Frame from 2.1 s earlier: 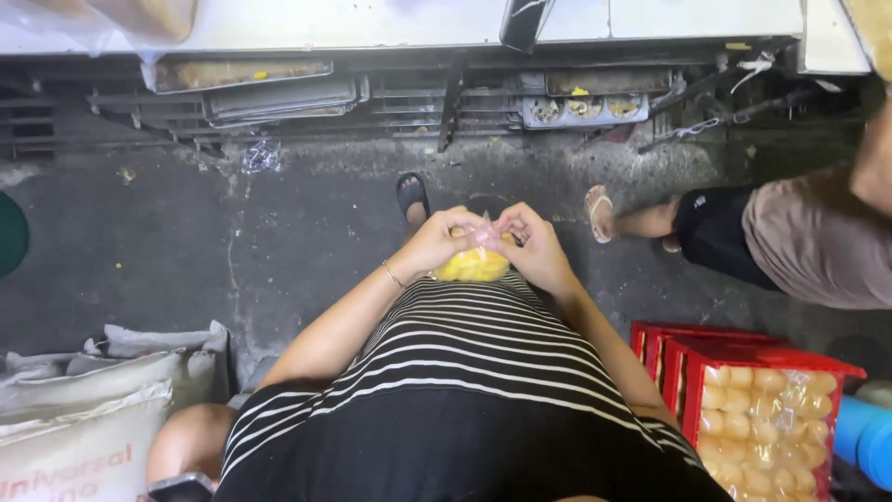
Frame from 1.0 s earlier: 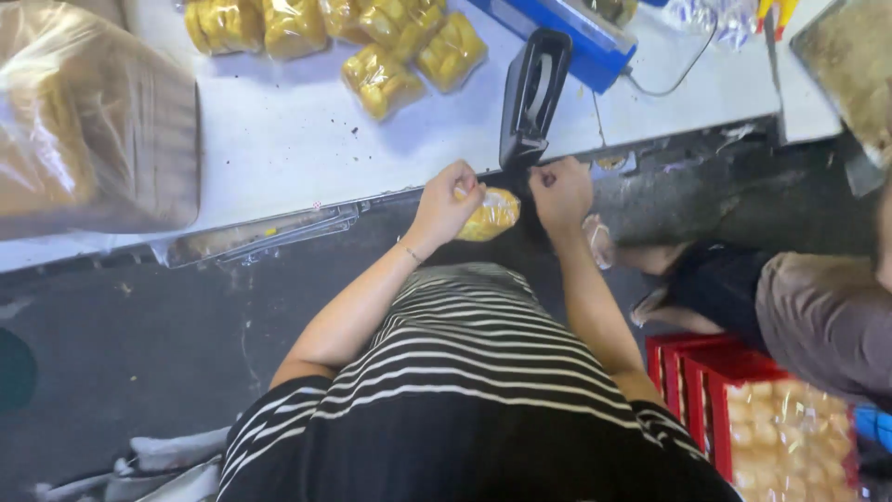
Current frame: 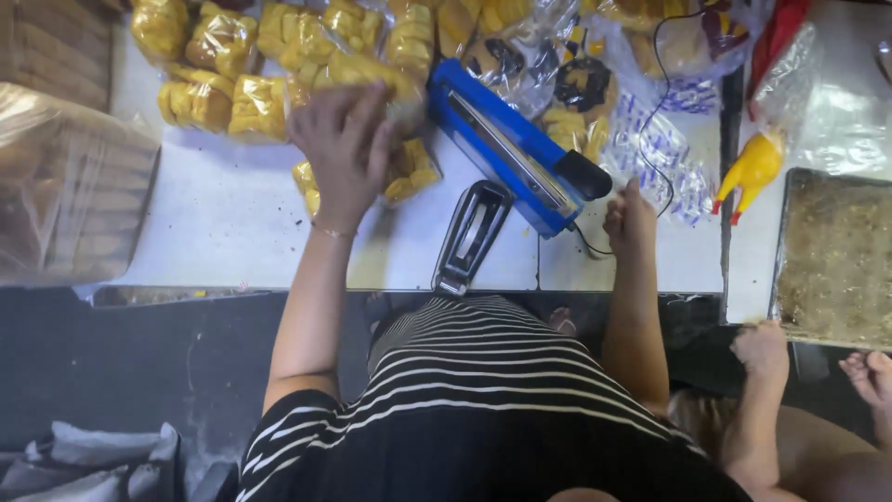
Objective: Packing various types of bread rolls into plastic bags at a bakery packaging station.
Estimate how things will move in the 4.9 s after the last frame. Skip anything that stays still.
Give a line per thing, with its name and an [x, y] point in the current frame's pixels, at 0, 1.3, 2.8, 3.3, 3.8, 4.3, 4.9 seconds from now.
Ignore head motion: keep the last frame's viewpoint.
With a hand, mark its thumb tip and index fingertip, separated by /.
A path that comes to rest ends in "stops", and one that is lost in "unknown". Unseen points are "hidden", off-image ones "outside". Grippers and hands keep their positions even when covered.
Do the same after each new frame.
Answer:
small wrapped pack of yellow rolls: [369, 84] hidden hidden hidden [287, 91] stops
small wrapped flower-shaped bread: hidden [359, 401] [389, 449] [385, 355] [418, 324] [407, 166] [410, 146]
left hand: [390, 130]/[388, 101] [326, 388]/[328, 389] [382, 448]/[377, 443] [370, 346]/[355, 345] [412, 303]/[407, 296] [407, 185]/[398, 176] [437, 236]/[457, 222]
right hand: [625, 180]/[625, 186] [343, 408]/[346, 404] [387, 448]/[392, 451] [442, 257]/[454, 262] [418, 316]/[426, 303] [489, 231]/[486, 190] [493, 304]/[501, 261]

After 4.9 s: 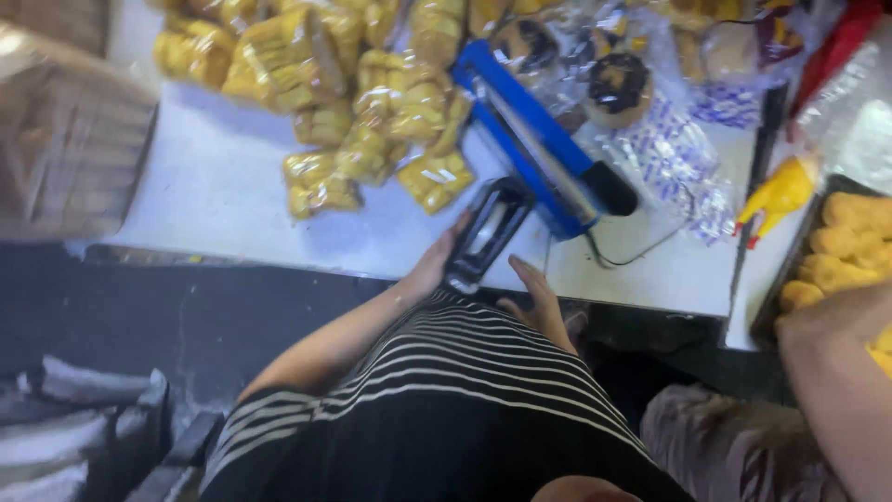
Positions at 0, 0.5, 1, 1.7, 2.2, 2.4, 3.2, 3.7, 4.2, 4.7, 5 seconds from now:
large clear plastic bag: hidden hidden hidden [320, 239] [317, 204] [362, 207] [265, 433] [194, 445] [251, 395] [339, 304] [318, 352]
black tape dispenser: [486, 234] [544, 223] [539, 218] stops
left hand: [449, 226]/[471, 212] [426, 286]/[430, 266] [15, 92]/[19, 90] [274, 226]/[277, 204] [244, 183]/[247, 159] [311, 260]/[315, 241] [189, 442]/[192, 434] [80, 427]/[94, 370] [237, 362]/[208, 320] [112, 322]/[117, 283] [310, 371]/[321, 378]
right hand: [496, 301]/[511, 259] [491, 295]/[528, 286] [353, 299]/[349, 287] [368, 223]/[365, 236] [367, 210]/[369, 202] [333, 246]/[327, 221] [313, 421]/[338, 415] [301, 443]/[332, 438] [257, 377]/[265, 316] [555, 287]/[570, 278] [303, 428]/[303, 375]

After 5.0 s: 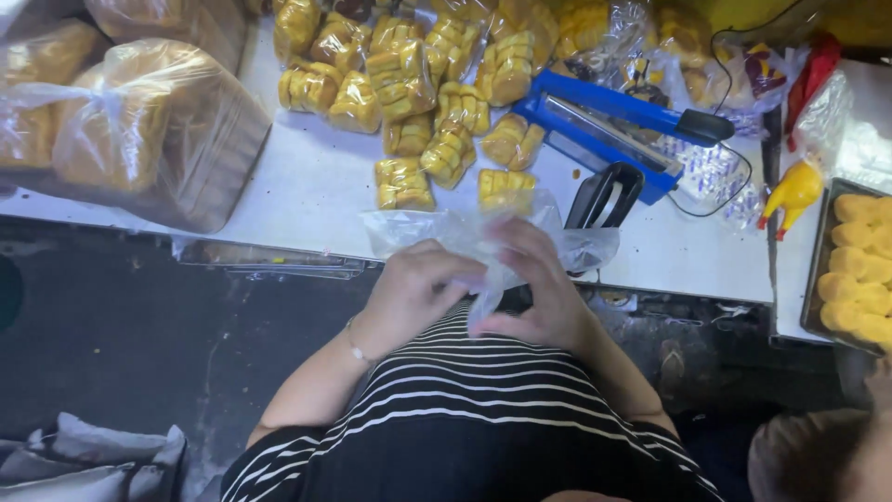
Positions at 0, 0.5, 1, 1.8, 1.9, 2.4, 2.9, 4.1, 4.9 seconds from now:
small wrapped flower-shaped bread: [511, 141] [511, 141] [511, 141] [511, 141] [511, 141] [511, 141] [511, 141] [511, 141] [486, 150]
small wrapped pack of yellow rolls: [506, 191] [506, 191] [506, 191] [506, 191] [506, 191] [506, 191] [506, 191] [393, 236] [322, 240]
large clear plastic bag: [488, 248] [415, 343] [354, 498] [451, 168] [448, 159] [356, 194] [338, 235] [353, 191] [311, 227]
left hand: [469, 280]/[486, 277] [369, 391]/[376, 387] [325, 459]/[329, 458] [383, 220]/[374, 172] [400, 229]/[415, 196] [279, 190]/[271, 163] [284, 222]/[299, 179] [294, 160]/[312, 163] [259, 187]/[307, 196]
right hand: [468, 327]/[493, 247] [381, 423]/[374, 395] [397, 499]/[396, 499] [524, 234]/[538, 244] [490, 215]/[498, 207] [447, 222]/[438, 219] [398, 291]/[400, 286] [397, 254]/[380, 249] [473, 155]/[501, 132]

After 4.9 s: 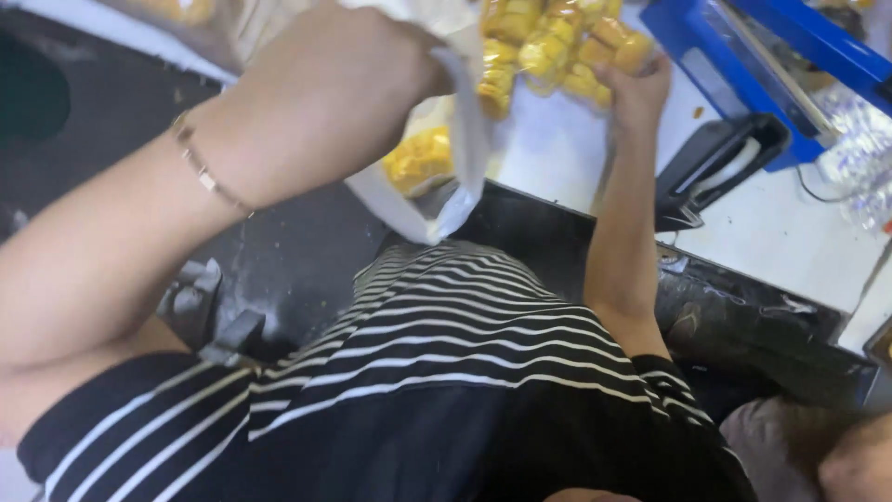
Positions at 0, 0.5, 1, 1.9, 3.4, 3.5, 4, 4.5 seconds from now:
small wrapped flower-shaped bread: [608, 59] [403, 107] hidden hidden hidden hidden hidden hidden
small wrapped pack of yellow rolls: [418, 156] [349, 70] hidden hidden hidden hidden hidden hidden
small wrapped pack of yellow rolls: [546, 53] [546, 53] [583, 139] hidden hidden hidden hidden hidden
small wrapped pack of yellow rolls: hidden hidden hidden [619, 61] [483, 100] [477, 109] [488, 93] [442, 54]
large clear plastic bag: [418, 146] [368, 74] [278, 22] [447, 102] [513, 146] [511, 145] [515, 123] [486, 119]
left hand: [368, 82]/[420, 104] outside/[342, 24] outside [430, 27]/[492, 14] [448, 57]/[489, 18] [445, 56]/[490, 17] [462, 36]/[507, 11] [429, 31]/[470, 17]
right hand: [594, 65]/[639, 40] [416, 156]/[406, 125] [550, 154]/[574, 70] [546, 195]/[596, 121] [498, 79]/[472, 82] [474, 96]/[456, 88] [525, 122]/[489, 111] [457, 28]/[436, 35]

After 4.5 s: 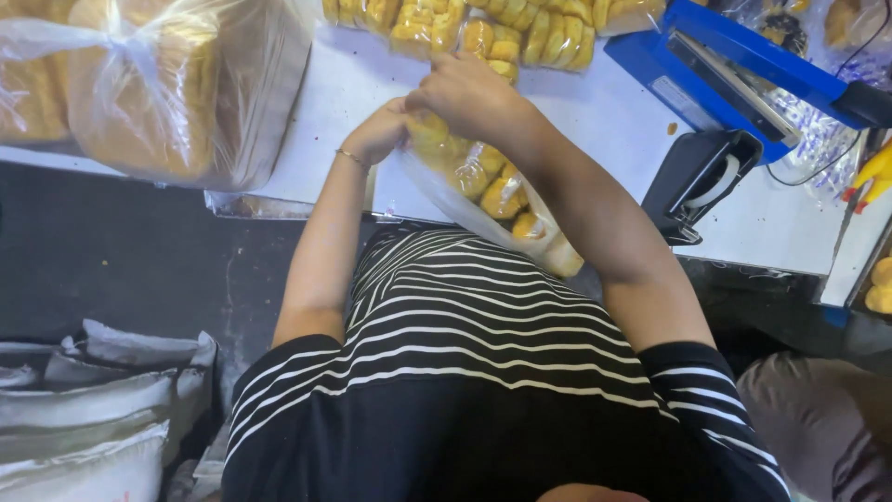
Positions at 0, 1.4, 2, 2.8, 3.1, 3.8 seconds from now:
small wrapped pack of yellow rolls: [491, 49] [491, 49] [491, 49] [491, 49] [491, 49] [593, 71]
small wrapped pack of yellow rolls: [559, 40] [559, 40] [559, 40] [460, 194] [391, 188] [448, 196]
large clear plastic bag: [488, 188] [543, 187] [394, 164] [407, 134] [407, 163] [401, 160]
left hand: [419, 120]/[454, 98] [525, 73]/[570, 62] [292, 97]/[332, 58] outside [347, 24]/[393, 84] [319, 20]/outside
right hand: [442, 108]/[422, 117] [542, 201]/[515, 183] [411, 205]/[369, 173] [481, 212]/[490, 220] [450, 196]/[418, 180] [553, 146]/[582, 86]

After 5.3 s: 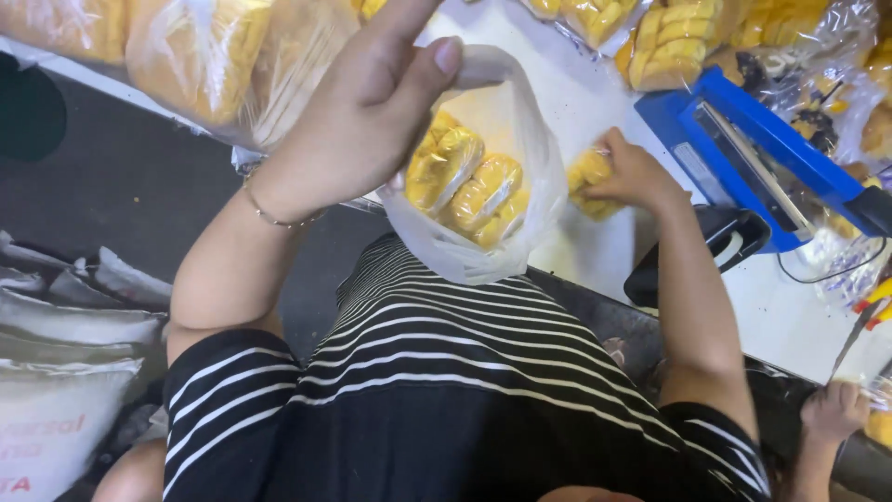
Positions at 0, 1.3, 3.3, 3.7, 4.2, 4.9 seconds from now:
large clear plastic bag: [474, 174] [574, 226] [493, 96] [519, 141] [523, 150] [523, 165]
left hand: [455, 42]/outside [613, 150]/[686, 22] outside [441, 166]/[417, 149] [478, 131]/[475, 147] [479, 93]/[505, 100]
right hand: [576, 197]/[598, 155] [592, 221]/[587, 233] outside/[540, 23] [609, 141]/[658, 139] [600, 138]/[547, 126] [608, 109]/[602, 129]

